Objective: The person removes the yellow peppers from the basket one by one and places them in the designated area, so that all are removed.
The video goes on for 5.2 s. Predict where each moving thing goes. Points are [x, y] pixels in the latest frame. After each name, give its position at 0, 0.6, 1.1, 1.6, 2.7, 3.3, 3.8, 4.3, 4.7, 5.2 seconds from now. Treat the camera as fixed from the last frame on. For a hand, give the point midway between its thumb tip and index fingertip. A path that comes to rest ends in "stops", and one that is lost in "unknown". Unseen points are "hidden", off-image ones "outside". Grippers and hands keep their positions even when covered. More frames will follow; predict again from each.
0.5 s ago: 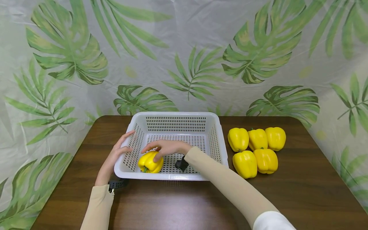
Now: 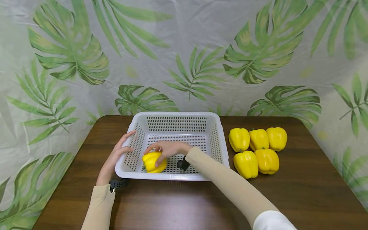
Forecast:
yellow bell pepper: [155, 162] [155, 163] [154, 163] [158, 159] [178, 143] [196, 138] [208, 138] [220, 137] [230, 137] [243, 140]
right hand: [153, 159] [153, 159] [152, 160] [156, 155] [178, 136] [197, 130] [210, 129] [224, 128] [234, 129] [247, 132]

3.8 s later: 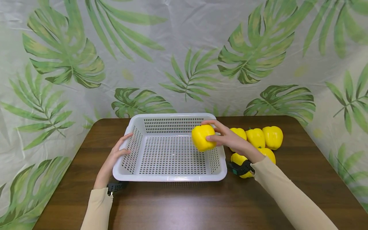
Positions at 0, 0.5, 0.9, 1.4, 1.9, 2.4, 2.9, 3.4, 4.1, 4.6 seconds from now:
yellow bell pepper: [204, 138] [217, 137] [226, 137] [240, 140] [253, 141] [264, 142] [274, 143] [282, 146] [286, 155] [286, 159]
right hand: [206, 130] [220, 129] [230, 129] [243, 131] [256, 133] [269, 134] [279, 136] [289, 138] [290, 147] [288, 151]

